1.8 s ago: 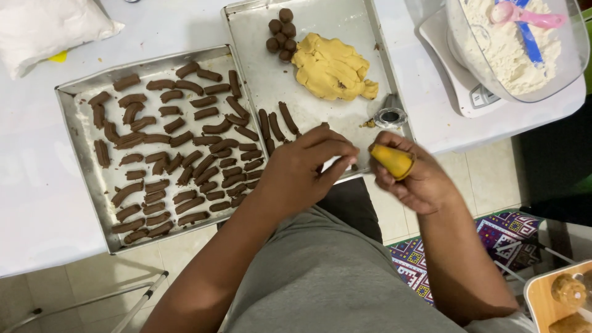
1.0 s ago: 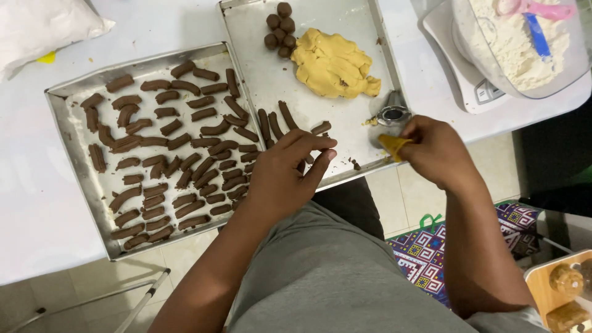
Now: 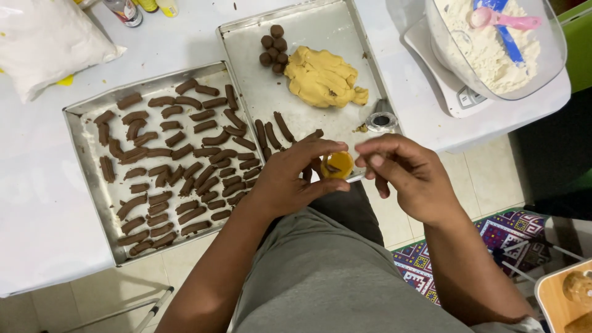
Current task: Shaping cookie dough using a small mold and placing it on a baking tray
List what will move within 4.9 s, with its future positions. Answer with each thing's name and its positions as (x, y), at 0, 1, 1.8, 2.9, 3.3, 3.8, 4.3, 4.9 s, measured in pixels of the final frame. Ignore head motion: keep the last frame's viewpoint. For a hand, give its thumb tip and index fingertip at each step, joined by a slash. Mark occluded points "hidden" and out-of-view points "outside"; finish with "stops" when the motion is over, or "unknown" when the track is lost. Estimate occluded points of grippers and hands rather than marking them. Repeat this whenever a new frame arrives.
yellow cone mold: (338, 166) (313, 152) (322, 165) (334, 166) (336, 148) (335, 143) (332, 133) (332, 133)
left hand: (347, 185)/(344, 143) (294, 133)/(320, 124) (315, 138)/(338, 152) (337, 144)/(346, 141) (327, 157)/(333, 131) (328, 148)/(330, 131) (327, 146)/(325, 124) (323, 147)/(324, 127)
right hand: (375, 160)/(360, 150) (349, 151)/(343, 131) (339, 162)/(321, 143) (329, 176)/(329, 175) (327, 167)/(333, 160) (326, 160)/(324, 149) (343, 149)/(336, 135) (338, 148)/(342, 137)

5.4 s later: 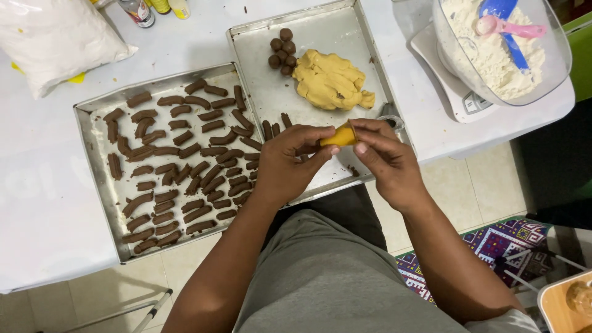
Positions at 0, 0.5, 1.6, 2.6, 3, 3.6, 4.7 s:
yellow cone mold: (339, 137) (333, 147) (317, 145) (295, 91) (291, 89) (295, 96) (261, 117)
left hand: (334, 148)/(332, 130) (336, 159)/(332, 122) (312, 158)/(317, 131) (299, 94)/(305, 94) (290, 80)/(302, 118) (289, 97)/(302, 108) (262, 119)/(269, 137)
right hand: (357, 146)/(348, 132) (331, 160)/(331, 159) (326, 162)/(322, 150) (333, 119)/(333, 90) (315, 121)/(315, 91) (322, 111)/(322, 89) (332, 160)/(328, 146)

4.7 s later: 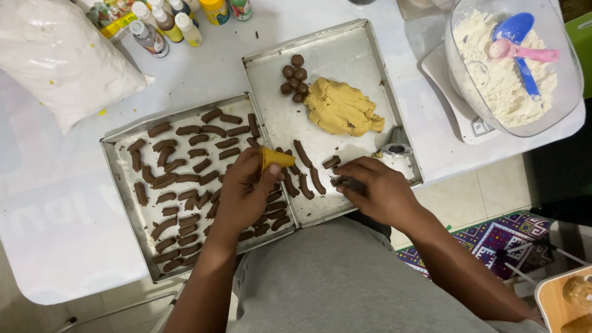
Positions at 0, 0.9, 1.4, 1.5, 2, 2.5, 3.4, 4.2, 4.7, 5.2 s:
yellow cone mold: (276, 159) (296, 172) (301, 178) (303, 178) (294, 171) (280, 162) (297, 174) (360, 66) (347, 70) (347, 70)
small lump of chocolate dough scraps: (340, 181) hidden hidden hidden hidden (362, 182) (362, 182) (362, 182) (362, 182) hidden
left hand: (276, 163)/(283, 177) (301, 180)/(295, 182) (306, 187)/(294, 175) (307, 191)/(295, 176) (303, 182)/(282, 161) (292, 169)/(268, 136) (309, 188)/(290, 147) (282, 189)/(265, 153) (263, 187)/(246, 159) (259, 183)/(245, 158)
right hand: (341, 188)/(337, 173) (362, 196)/(351, 187) (364, 191)/(356, 185) (363, 188)/(356, 180) (364, 191)/(354, 186) (378, 176)/(364, 163) (356, 176)/(352, 165) (354, 77)/(361, 61) (348, 120)/(341, 102) (330, 170)/(325, 161)

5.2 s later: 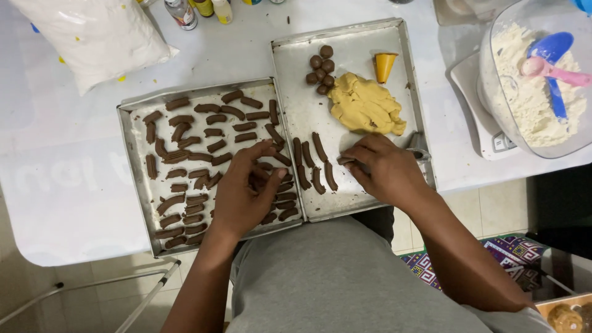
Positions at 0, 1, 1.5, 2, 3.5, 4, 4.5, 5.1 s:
long chocolate dough stick: (319, 146) (319, 146) (319, 146) (319, 146) (319, 142) (295, 159) (179, 133) (199, 120)
short chocolate dough piece: (344, 159) (343, 164) (318, 176) (311, 179) hidden hidden hidden hidden
left hand: (281, 169)/(270, 142) (223, 157)/(206, 134) (304, 192)/(307, 175) (300, 189)/(304, 175) (265, 158)/(264, 148) (292, 165)/(292, 155) (193, 138)/(184, 131) (207, 126)/(196, 119)
right hand: (349, 166)/(345, 157) (348, 164)/(345, 157) (324, 178)/(320, 179) (321, 178)/(313, 173) (320, 154)/(322, 131) (311, 171)/(299, 156) (328, 163)/(318, 154) (352, 158)/(344, 149)

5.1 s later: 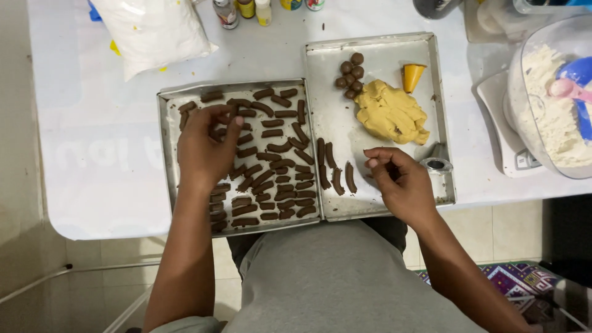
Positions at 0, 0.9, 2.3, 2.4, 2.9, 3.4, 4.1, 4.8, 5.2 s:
curved chocolate dough stick: (351, 178) (342, 173) (224, 173) (196, 163) (186, 159) (186, 159) (191, 154) (177, 165) (186, 163)
left hand: (238, 120)/(228, 113) (296, 172)/(296, 162) (239, 180)/(229, 159) (209, 177)/(190, 155) (285, 227)/(292, 213) (310, 292)/(335, 262) (207, 162)/(184, 154) (182, 174)/(172, 164) (188, 175)/(175, 167)
right hand: (372, 163)/(366, 154) (345, 182)/(348, 159) (325, 182)/(319, 165) (334, 179)/(328, 162) (342, 173)/(339, 163) (343, 181)/(338, 169) (343, 177)/(339, 167) (338, 175)/(335, 168) (343, 174)/(341, 165)

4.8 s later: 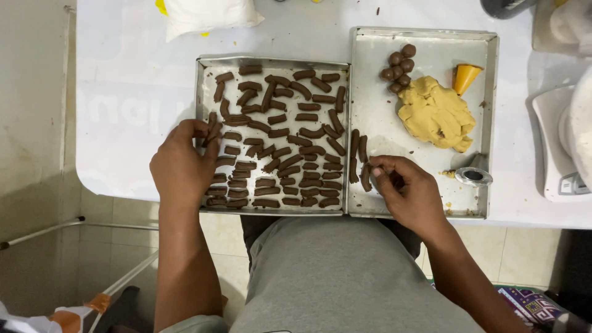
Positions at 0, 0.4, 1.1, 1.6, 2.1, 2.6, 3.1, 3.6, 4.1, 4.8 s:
curved chocolate dough stick: (365, 177) (365, 177) (366, 175) (355, 177) (254, 112) (236, 102) (219, 94) (204, 86) (212, 84) (212, 84)
left hand: (215, 145)/(206, 132) (219, 147)/(208, 136) (330, 187)/(327, 173) (348, 192)/(352, 169) (256, 127)/(248, 108) (217, 90)/(209, 82) (215, 83)/(208, 83) (210, 85)/(200, 79) (222, 100)/(215, 92) (263, 128)/(257, 121)
right hand: (375, 170)/(372, 163) (380, 170)/(379, 160) (362, 184)/(367, 172) (357, 186)/(363, 175) (361, 182)/(364, 168) (360, 182)/(357, 175) (359, 185)/(354, 178) (376, 173)/(371, 166) (388, 164)/(391, 151) (364, 168)/(371, 138)

